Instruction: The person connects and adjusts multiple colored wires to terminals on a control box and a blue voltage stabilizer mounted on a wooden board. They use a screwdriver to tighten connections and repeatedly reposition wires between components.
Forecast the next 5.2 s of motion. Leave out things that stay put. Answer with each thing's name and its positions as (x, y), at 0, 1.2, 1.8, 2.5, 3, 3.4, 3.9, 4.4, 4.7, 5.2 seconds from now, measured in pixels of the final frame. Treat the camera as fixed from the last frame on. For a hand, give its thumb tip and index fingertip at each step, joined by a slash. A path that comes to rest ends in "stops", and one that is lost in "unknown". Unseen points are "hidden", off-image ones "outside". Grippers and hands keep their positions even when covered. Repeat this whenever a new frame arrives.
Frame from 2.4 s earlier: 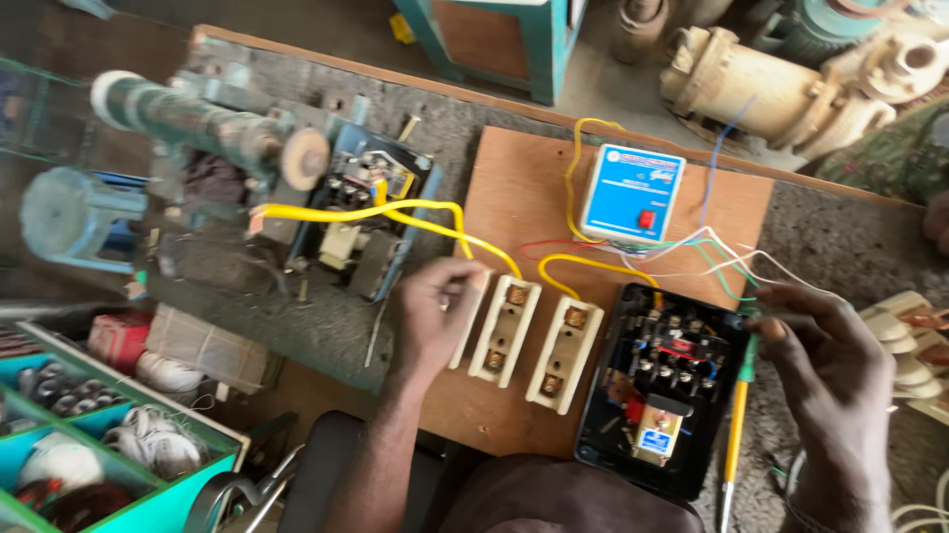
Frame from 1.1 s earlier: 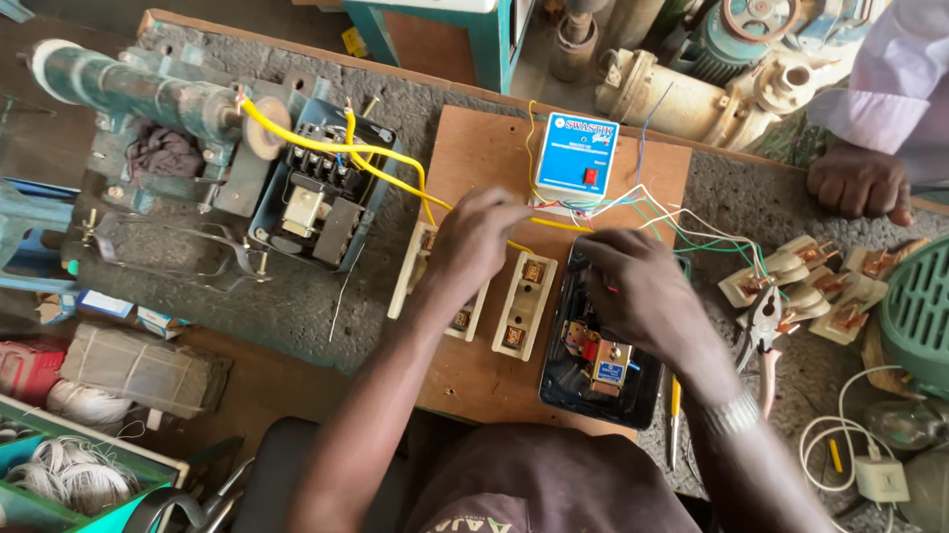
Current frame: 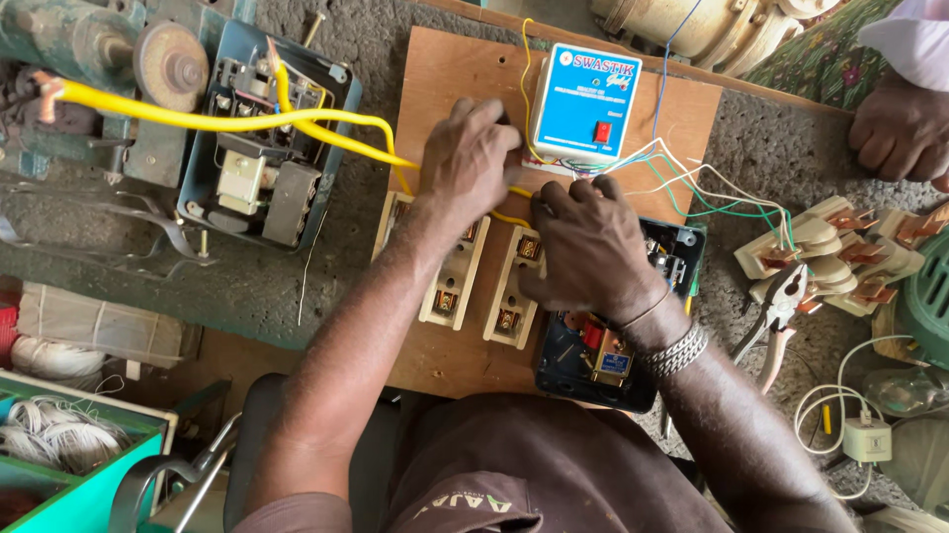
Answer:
thin yellow wire: (523, 89) (523, 89) (523, 89) (523, 89) (527, 86) (548, 81) (548, 80) (555, 86) stops
left hand: (494, 154)/(498, 148) (499, 189)/(500, 179) (511, 176)/(507, 162) (527, 169)/(514, 152) (528, 156)/(518, 170) (599, 171)/(577, 178) (598, 186)/(569, 192) (628, 182)/(597, 194) (639, 188)/(612, 199) (636, 177)/(610, 190)
right hand: (533, 273)/(550, 216) (635, 211)/(611, 188) (642, 241)/(604, 208) (662, 212)/(636, 193) (665, 255)/(631, 226) (660, 240)/(631, 226) (646, 226)/(620, 220) (600, 299)/(602, 235) (601, 306)/(585, 229) (617, 285)/(618, 213)

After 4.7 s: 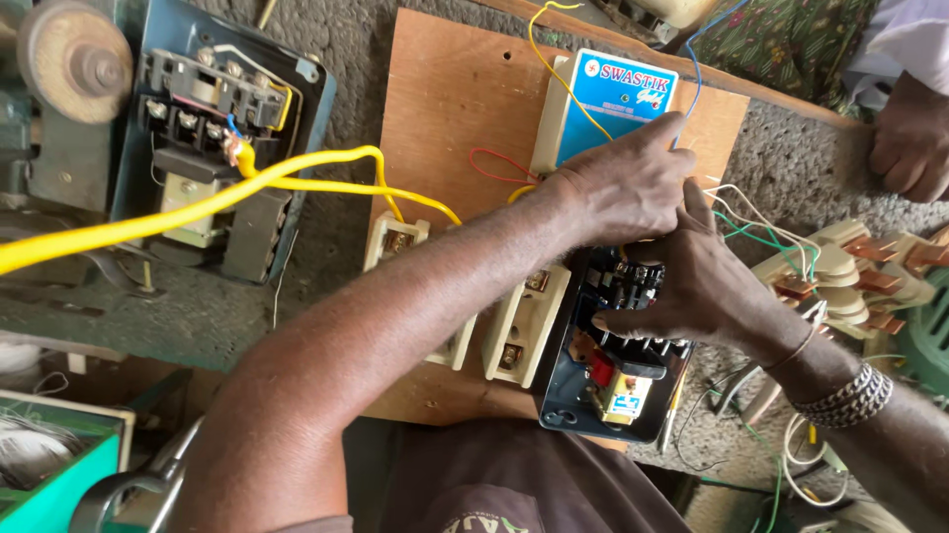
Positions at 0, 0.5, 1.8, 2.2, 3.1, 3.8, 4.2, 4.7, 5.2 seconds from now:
thick yellow wire: (348, 188) (348, 188) (348, 188) (348, 188) (648, 294) (616, 258) (626, 283) (594, 230) (534, 185)
thin yellow wire: (568, 92) (563, 85) (637, 135) stops
left hand: (647, 202)/(618, 212) (643, 188)/(616, 203) (546, 256)/(570, 256) (350, 197)/(306, 164) (642, 286)/(642, 252) (574, 242)/(586, 231) (584, 268)/(577, 248) (572, 219)/(565, 210) (556, 197)/(549, 196)
right hand: (607, 336)/(590, 248) (628, 316)/(627, 233) (660, 254)/(635, 227) (646, 242)/(638, 211) (744, 264)/(689, 251) (651, 259)/(615, 286) (685, 274)/(650, 304) (639, 230)/(630, 226) (636, 218)/(621, 204)

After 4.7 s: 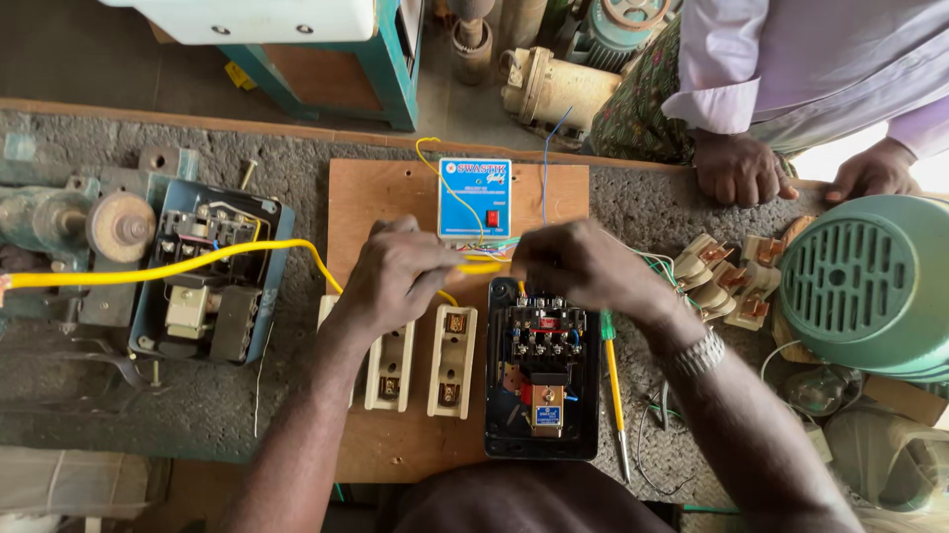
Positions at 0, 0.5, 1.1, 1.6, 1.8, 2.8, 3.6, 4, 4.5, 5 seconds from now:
thick yellow wire: (463, 268) (429, 250) (423, 258) (422, 257) (422, 257) (404, 254) (407, 246) stops
left hand: (464, 270)/(461, 266) (472, 264)/(465, 264) (488, 261)/(480, 255) (475, 252)/(475, 259) (464, 253)/(474, 258) (481, 232)/(485, 247) (495, 246)/(486, 252) (505, 237)/(492, 260) (494, 238)/(490, 245) (513, 242)/(503, 253)
right hand: (521, 271)/(519, 270) (525, 265)/(516, 258) (559, 286)/(536, 277) (548, 293)/(516, 277) (550, 289)/(518, 274) (538, 273)/(516, 270) (531, 277)/(523, 265) (535, 272)/(537, 262) (536, 270)/(538, 270) (522, 263)/(523, 246)

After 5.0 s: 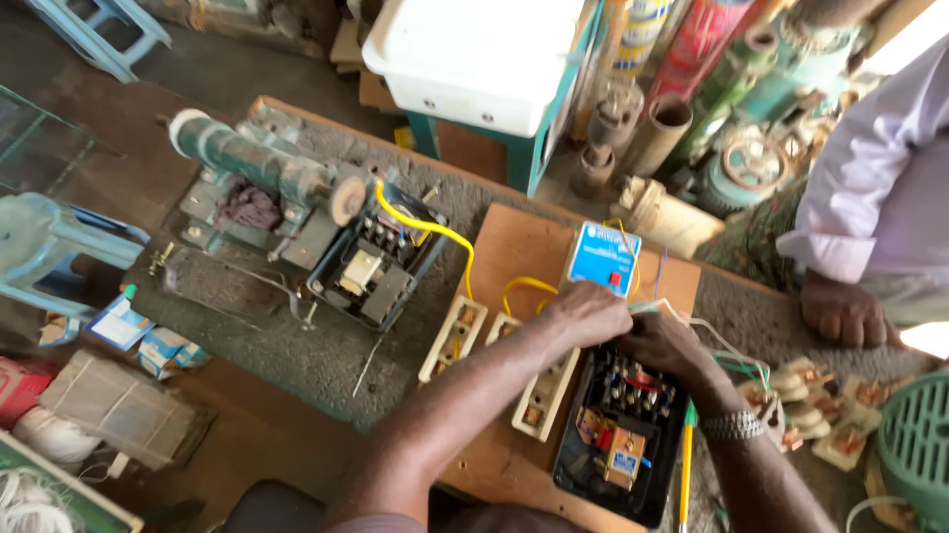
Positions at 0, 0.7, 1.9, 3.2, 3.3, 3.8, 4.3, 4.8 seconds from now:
yellow screwdriver with green handle: (687, 474) (687, 474) (687, 474) (863, 504) (841, 507) (819, 499) (791, 488) (754, 481)
thick yellow wire: (537, 283) (524, 295) (529, 309) (540, 320) (541, 320) (543, 328) (545, 334) (550, 334)
left hand: (614, 319)/(602, 327) (570, 319)/(571, 337) (596, 336)/(596, 346) (616, 351)/(612, 354) (621, 352)/(616, 353) (629, 361)/(625, 366) (631, 367)/(626, 369) (641, 366)/(631, 372)
right hand: (618, 339)/(621, 327) (637, 361)/(619, 343) (704, 395)/(703, 385) outside/(889, 487) outside/(870, 494) (920, 524)/(811, 489) (915, 493)/(848, 437) (906, 495)/(869, 445)

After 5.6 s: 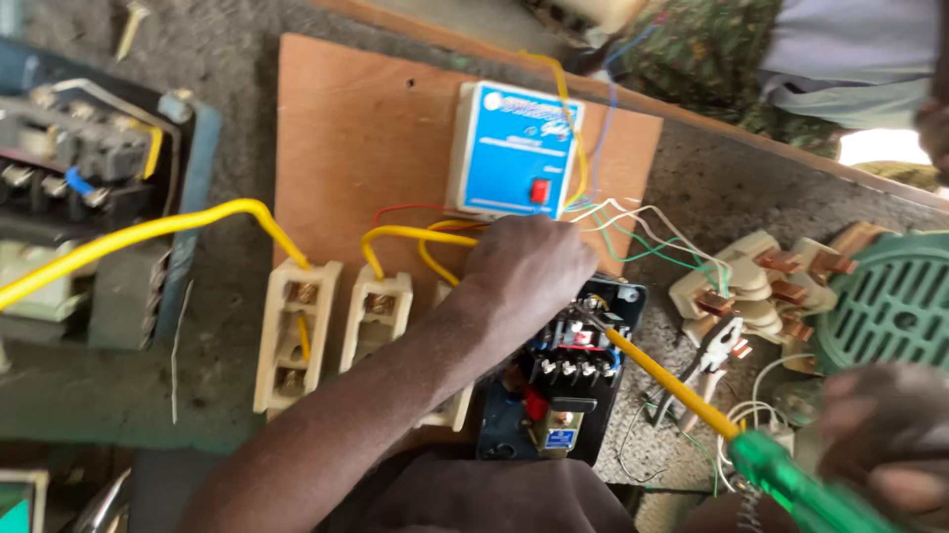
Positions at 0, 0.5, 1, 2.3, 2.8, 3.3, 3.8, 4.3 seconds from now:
yellow screwdriver with green handle: (719, 423) (723, 412) (721, 399) (788, 413) (645, 317) (645, 251) stops
left hand: (550, 271)/(544, 276) (544, 268)/(538, 274) (546, 263)/(540, 268) (547, 255)/(536, 266) (522, 250)/(519, 255) (529, 238)/(517, 243) (534, 259)/(539, 272) (552, 273)/(535, 280)
right hand: (896, 464)/(872, 431) (875, 469)/(858, 420) (825, 503)/(813, 437) (722, 375)/(703, 329) (642, 326)/(657, 322) (603, 318)/(588, 281) (587, 314)/(567, 274) (586, 316)/(569, 283)

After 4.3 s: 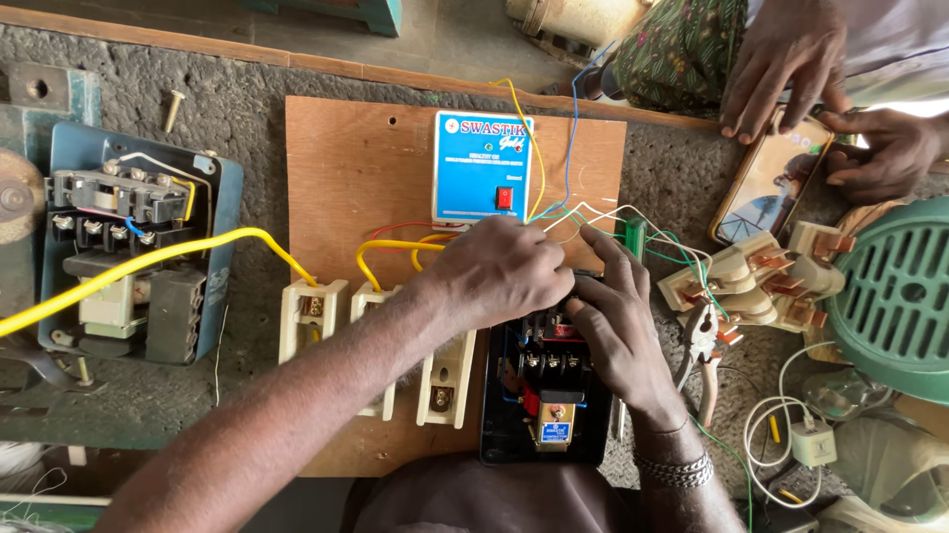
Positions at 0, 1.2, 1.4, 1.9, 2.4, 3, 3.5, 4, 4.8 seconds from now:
thick yellow wire: (421, 246) (416, 244) (417, 244) (418, 245) (422, 245) (429, 248) (420, 250) (458, 259) (454, 264)
left hand: (542, 276)/(524, 283) (547, 282)/(530, 288) (553, 278)/(534, 285) (552, 280)/(537, 280) (547, 277)/(530, 283) (559, 272)/(553, 276) (532, 270)/(523, 276) (461, 271)/(467, 269) (461, 284)/(461, 280)
right hand: (573, 313)/(559, 284) (607, 297)/(561, 283) (610, 296)/(561, 282) (593, 290)/(568, 281) (571, 292)/(566, 282) (561, 288)/(573, 292) (558, 292)/(568, 292) (568, 301)/(563, 300) (563, 300)/(568, 297)

